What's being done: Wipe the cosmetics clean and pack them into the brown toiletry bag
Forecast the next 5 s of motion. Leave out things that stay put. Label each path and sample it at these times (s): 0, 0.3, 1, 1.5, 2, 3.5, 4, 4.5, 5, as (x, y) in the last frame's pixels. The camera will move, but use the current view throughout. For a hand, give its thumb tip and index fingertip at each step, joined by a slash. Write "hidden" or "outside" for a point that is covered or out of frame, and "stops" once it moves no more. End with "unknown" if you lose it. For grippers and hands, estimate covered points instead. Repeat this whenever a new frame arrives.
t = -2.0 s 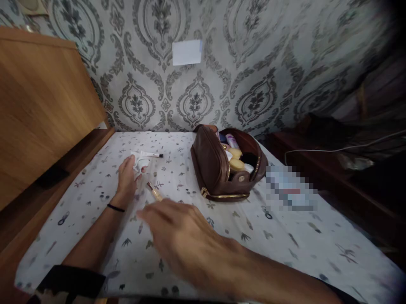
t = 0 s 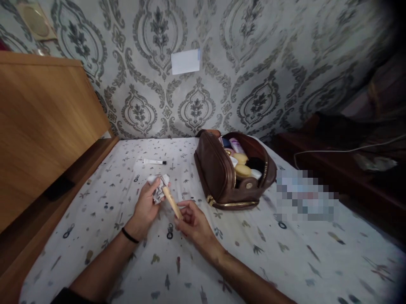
beige cosmetic tube with silver cap: (171, 199) (171, 196) (173, 196) (180, 196) (183, 193) stops
white wet wipe: (159, 188) (162, 190) (158, 190) (160, 191) (162, 190) (158, 195) (160, 196) (157, 199) (157, 200)
left hand: (163, 177)/(164, 180) (165, 179)/(164, 182) (159, 173)/(163, 171) (168, 185)/(168, 188) (167, 184)/(169, 178) (164, 179)/(160, 194) (168, 184)/(166, 188) (168, 188)/(169, 176) (169, 189)/(170, 178)
right hand: (171, 219)/(176, 208) (176, 213)/(175, 209) (183, 204)/(180, 210) (189, 200)/(188, 203) (192, 198)/(189, 198) (193, 197)/(189, 194) stops

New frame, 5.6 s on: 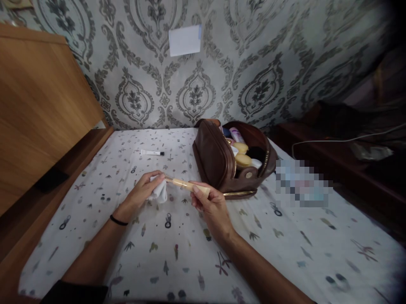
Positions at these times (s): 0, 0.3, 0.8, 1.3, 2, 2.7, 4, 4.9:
beige cosmetic tube with silver cap: (186, 185) (185, 184) (179, 184) (181, 188) (178, 188) (176, 187) (186, 178) (177, 193)
white wet wipe: (158, 191) (158, 190) (158, 185) (165, 179) (164, 183) (174, 195) (181, 196) (169, 194)
left hand: (166, 174)/(167, 177) (167, 175)/(167, 178) (161, 168)/(163, 172) (166, 170)/(167, 172) (165, 173)/(161, 176) (175, 179)/(175, 177) (173, 180)/(174, 179) (177, 182)/(170, 186)
right hand: (193, 186)/(189, 184) (193, 185)/(188, 184) (193, 185)/(189, 190) (182, 193)/(182, 197) (176, 200)/(176, 206) (180, 202)/(176, 198) (196, 186)/(197, 187) (180, 202)/(175, 193)

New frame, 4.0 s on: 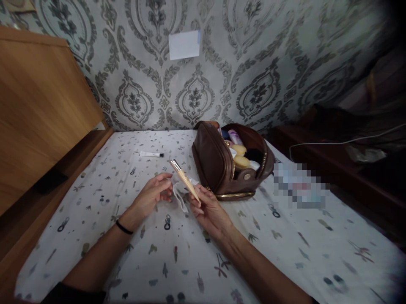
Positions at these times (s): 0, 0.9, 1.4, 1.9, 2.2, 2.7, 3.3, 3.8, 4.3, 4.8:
beige cosmetic tube with silver cap: (185, 180) (177, 194) (175, 198) (174, 191) (169, 189) (165, 206) (164, 191) (172, 186) (177, 180) (171, 193)
white wet wipe: (180, 198) (168, 196) (165, 197) (166, 201) (161, 203) (155, 207) (144, 184) (163, 195) (170, 204) (161, 199)
left hand: (173, 181)/(174, 180) (177, 184)/(169, 187) (170, 177)/(161, 178) (172, 181)/(168, 179) (172, 184)/(170, 182) (172, 202)/(172, 197) (153, 169)/(147, 172) (168, 174)/(166, 179) (181, 185)/(173, 186) (166, 174)/(167, 175)
right hand: (195, 188)/(196, 189) (180, 204)/(175, 195) (178, 209)/(172, 197) (173, 205)/(174, 201) (175, 202)/(179, 200) (183, 194)/(180, 191) (175, 204)/(181, 203) (175, 204)/(178, 201) (179, 202)/(182, 204) (175, 206)/(177, 210)

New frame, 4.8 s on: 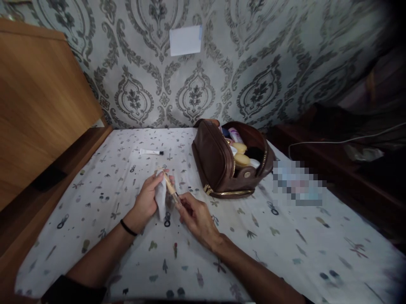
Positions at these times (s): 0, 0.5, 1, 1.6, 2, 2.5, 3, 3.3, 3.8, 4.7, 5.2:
beige cosmetic tube with silver cap: (171, 190) (172, 176) (175, 178) (204, 156) (250, 130) (244, 142) stops
white cosmetic tube with black cap: (151, 152) (151, 152) (151, 152) (151, 152) (151, 152) (151, 152) (151, 152) (151, 152) (149, 152) (175, 173) (183, 177)
white wet wipe: (161, 196) (172, 208) (171, 205) (175, 200) (175, 201) (175, 202) (175, 201) (170, 198) (156, 190) (163, 193) (179, 206)
left hand: (166, 171)/(167, 172) (182, 189)/(184, 181) (181, 190)/(179, 191) (181, 181)/(178, 191) (184, 184)/(180, 189) (184, 184)/(180, 189) (183, 185)/(180, 189) (176, 177)/(174, 183) (157, 167)/(157, 170) (168, 176)/(167, 177) (191, 186)/(185, 187)
right hand: (175, 203)/(177, 207) (184, 193)/(178, 199) (182, 200)/(178, 206) (216, 176)/(214, 188) (264, 142)/(269, 149) (253, 149)/(258, 148) (255, 142)/(254, 150) (193, 171)/(195, 177) (153, 157)/(155, 151) (182, 182)/(179, 181) (181, 189)/(181, 193)

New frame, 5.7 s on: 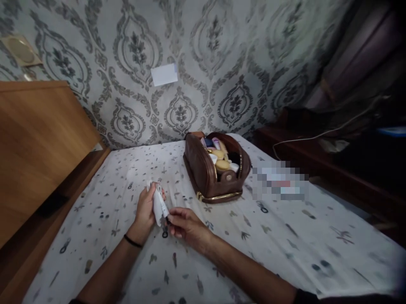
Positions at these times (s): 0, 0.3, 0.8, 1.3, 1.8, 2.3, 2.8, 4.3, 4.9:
white cosmetic tube with black cap: (162, 208) (162, 205) (171, 188) (169, 190) (165, 200) (165, 194) (167, 191) (167, 188) (165, 188)
white wet wipe: (158, 203) (158, 201) (170, 205) (171, 204) (164, 197) (163, 196) (166, 204) (170, 206) (171, 206)
left hand: (157, 181)/(158, 187) (149, 178)/(158, 188) (176, 195)/(176, 191) (171, 189)/(172, 196) (153, 180)/(166, 189) (162, 183)/(165, 188) (170, 193)/(170, 189) (170, 189)/(171, 191) (165, 188)/(168, 193)
right hand: (166, 217)/(167, 216) (165, 217)/(170, 213) (176, 203)/(175, 204) (169, 211)/(172, 209) (168, 212)/(171, 216) (170, 209)/(171, 214) (172, 204)/(172, 211) (175, 202)/(176, 204) (172, 206)/(176, 207)

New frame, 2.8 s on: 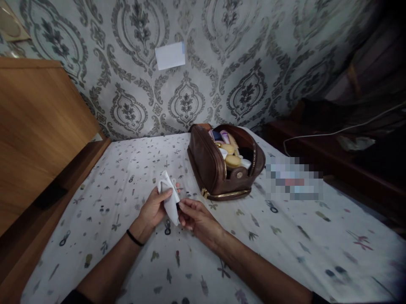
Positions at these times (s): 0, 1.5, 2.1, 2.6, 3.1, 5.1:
white wet wipe: (169, 201) (173, 203) (175, 203) (169, 194) (173, 207) (175, 207)
left hand: (175, 190)/(174, 185) (174, 186)/(176, 187) (170, 184)/(172, 189) (160, 178)/(166, 182) (174, 189)/(182, 190) (176, 193)/(182, 188)

